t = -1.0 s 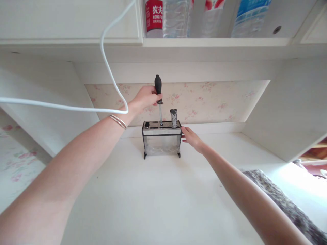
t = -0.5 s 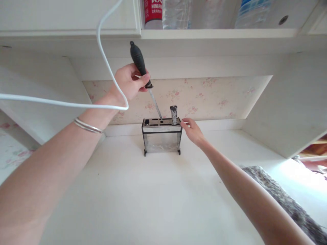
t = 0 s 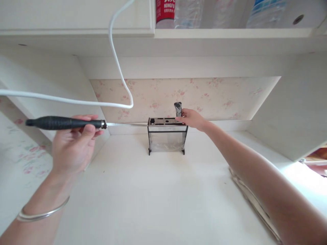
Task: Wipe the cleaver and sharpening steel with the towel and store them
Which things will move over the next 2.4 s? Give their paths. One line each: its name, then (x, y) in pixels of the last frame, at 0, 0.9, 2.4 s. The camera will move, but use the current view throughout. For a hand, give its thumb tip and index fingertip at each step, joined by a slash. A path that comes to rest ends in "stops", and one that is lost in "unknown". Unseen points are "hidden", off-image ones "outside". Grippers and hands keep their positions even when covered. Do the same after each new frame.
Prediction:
black-handled sharpening steel: (101, 125) (97, 200) (86, 211)
steel cleaver with mottled handle: (179, 122) (180, 151) (119, 195)
left hand: (96, 126)/(91, 119) (89, 218)/(100, 207) (71, 226)/(87, 222)
right hand: (176, 118)/(179, 118) (169, 158)/(171, 150) (121, 223)/(117, 223)

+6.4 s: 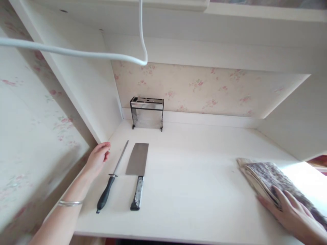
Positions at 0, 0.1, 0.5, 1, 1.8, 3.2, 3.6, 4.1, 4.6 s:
gray patterned towel: (273, 184) (276, 187) (197, 175) (166, 166) stops
left hand: (112, 147)/(111, 145) (113, 145)/(112, 143) (114, 145)/(113, 143) (115, 148)/(115, 147) (115, 149)/(115, 147) (119, 150)/(118, 149) stops
right hand: (270, 202)/(266, 183) (268, 199)/(263, 182) (192, 172)/(188, 158) (142, 200)/(138, 193) (136, 197)/(127, 187) (196, 164)/(198, 172) stops

